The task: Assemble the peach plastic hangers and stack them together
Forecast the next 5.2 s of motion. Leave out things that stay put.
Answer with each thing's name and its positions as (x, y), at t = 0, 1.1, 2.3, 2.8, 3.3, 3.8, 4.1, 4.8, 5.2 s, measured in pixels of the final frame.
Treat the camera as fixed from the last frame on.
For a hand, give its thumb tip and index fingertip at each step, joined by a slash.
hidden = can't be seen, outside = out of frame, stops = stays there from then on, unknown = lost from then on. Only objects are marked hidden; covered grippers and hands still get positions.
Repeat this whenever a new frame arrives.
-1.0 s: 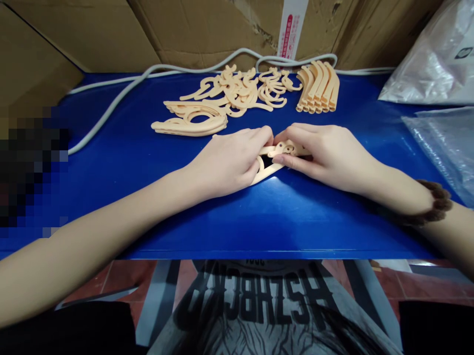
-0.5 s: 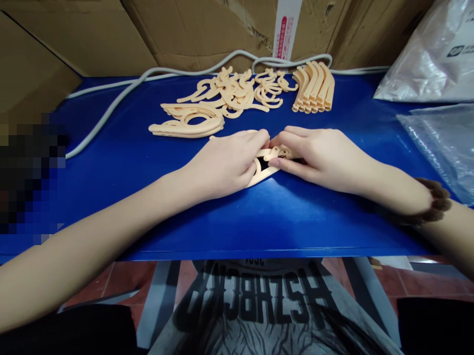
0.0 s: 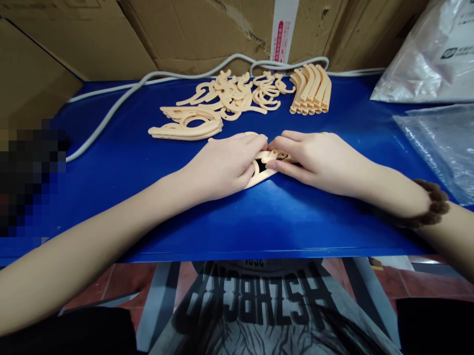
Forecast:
peach plastic folding hanger body: (256, 169) (256, 154) (266, 164) (266, 164) (265, 165) (265, 164) (266, 164) (263, 160) (265, 153)
peach plastic hanger hook: (281, 156) (296, 146) (294, 153) (294, 159) (290, 166) (286, 173) (286, 170) (279, 160) (303, 128)
left hand: (250, 161)/(257, 157) (268, 153)/(275, 145) (272, 170)/(270, 164) (272, 171)/(269, 162) (272, 170)/(268, 161) (274, 169)/(269, 161) (272, 169)/(268, 160) (271, 166)/(267, 159) (276, 162)/(261, 164)
right hand: (266, 161)/(272, 159) (278, 152)/(281, 149) (274, 171)/(276, 158) (278, 158)/(282, 162) (275, 162)/(287, 169) (270, 169)/(278, 172) (266, 168)/(273, 168) (279, 155)/(276, 158) (290, 122)/(300, 134)

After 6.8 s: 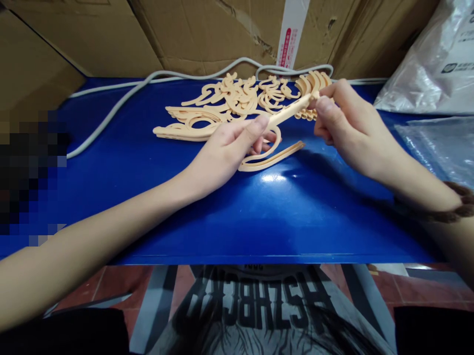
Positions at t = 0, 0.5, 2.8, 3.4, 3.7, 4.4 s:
peach plastic folding hanger body: (267, 137) (271, 156) (269, 155) (265, 156) stops
peach plastic hanger hook: (320, 101) (318, 135) hidden hidden hidden (313, 171)
left hand: (280, 106)/(254, 153) (286, 164)/(266, 171) (276, 174)/(275, 152) (266, 173)/(270, 155) (270, 175)/(271, 151) (261, 172)/(270, 152)
right hand: (321, 98)/(308, 114) (307, 100)/(307, 152) unknown

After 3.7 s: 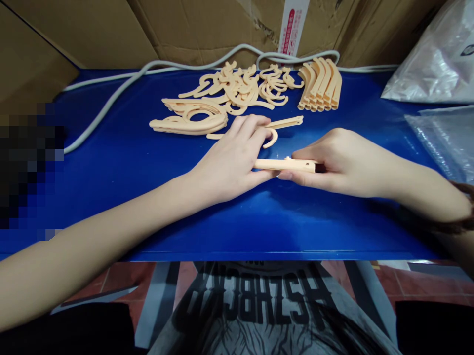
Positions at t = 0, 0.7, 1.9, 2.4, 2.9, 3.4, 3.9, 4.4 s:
peach plastic folding hanger body: (267, 150) (267, 151) (268, 148) (268, 150) (267, 153) (266, 153) (268, 149) (278, 144)
peach plastic hanger hook: hidden (318, 165) (319, 163) (318, 167) (314, 171) (313, 171) (318, 164) (331, 144)
left hand: (272, 170)/(272, 145) (262, 166)/(272, 146) (277, 173)/(275, 138) (271, 170)/(274, 139) (269, 170)/(273, 145) (268, 170)/(274, 145) (273, 169)/(273, 144) (280, 159)/(277, 157)
right hand: (278, 180)/(311, 181) (278, 174)/(311, 180) (280, 174)/(307, 180) (280, 179)/(310, 181) (280, 178)/(312, 180) (280, 179)/(310, 181) (281, 172)/(305, 177) (292, 161)/(304, 161)

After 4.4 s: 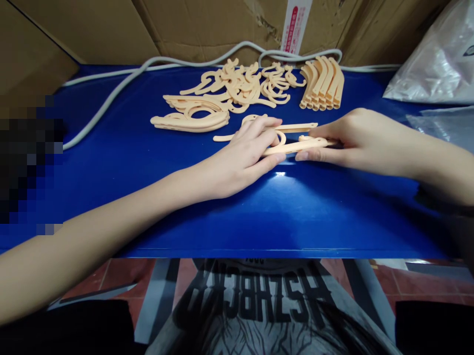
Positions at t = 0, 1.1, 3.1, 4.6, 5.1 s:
left hand: (281, 157)/(278, 155) (286, 155)/(269, 160) (285, 158)/(272, 159) (286, 152)/(274, 156) (287, 156)/(270, 158)
right hand: (294, 159)/(305, 160) (296, 159)/(307, 161) (286, 167)/(309, 171) (289, 161)/(302, 166) unknown

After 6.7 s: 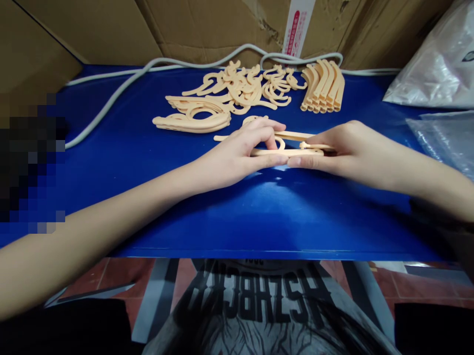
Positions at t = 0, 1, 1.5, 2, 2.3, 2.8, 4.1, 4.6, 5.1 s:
peach plastic folding hanger body: (278, 145) (279, 141) (279, 141) (276, 140) (276, 141) (275, 140) (276, 156) (277, 163) (271, 159)
peach plastic hanger hook: (326, 148) (332, 144) (333, 142) (331, 138) (331, 140) (330, 142) (364, 136) (368, 133) (358, 130)
left hand: (290, 160)/(271, 162) (289, 152)/(268, 158) (288, 154)/(269, 157) (287, 154)/(268, 155) (285, 154)/(268, 155) (285, 152)/(266, 154) (295, 172)/(297, 154) (305, 184)/(295, 159) (297, 157)/(279, 155)
right hand: (283, 165)/(320, 170) (289, 155)/(311, 163) (287, 155)/(314, 163) (295, 153)/(306, 160) (291, 149)/(316, 159) (292, 150)/(319, 158) (298, 143)/(312, 164) (293, 161)/(313, 176) (293, 171)/(332, 183)

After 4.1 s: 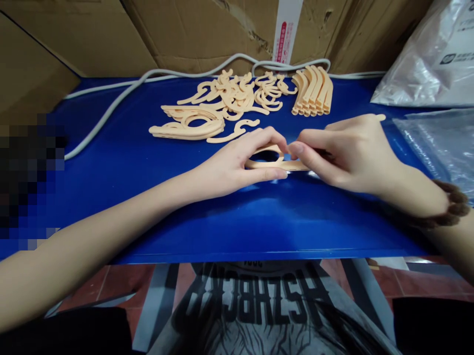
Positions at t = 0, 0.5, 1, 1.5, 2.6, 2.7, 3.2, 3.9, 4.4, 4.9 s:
peach plastic folding hanger body: (268, 159) (269, 165) (263, 163) (245, 180) (247, 167) (247, 168) (246, 171) (253, 174) (256, 174) (258, 178)
peach plastic hanger hook: (348, 138) (350, 135) (341, 133) (303, 151) (306, 157) (303, 158) (272, 189) (277, 184) (286, 183) (296, 183)
left hand: (287, 174)/(289, 156) (296, 185)/(288, 161) (288, 159)/(272, 158) (267, 147)/(265, 144) (266, 148)/(267, 132) (264, 145)/(266, 131) (262, 138)/(269, 131) (269, 157)/(280, 158) (272, 169)/(287, 164) (264, 161)/(278, 169)
right hand: (286, 147)/(303, 165) (283, 164)/(304, 177) (283, 173)/(322, 183) (267, 207)/(296, 208) (283, 160)/(289, 154) (282, 164)/(285, 157) (267, 208)/(268, 201) (270, 187)/(273, 194) (270, 195)/(269, 194) (278, 193)/(283, 197)

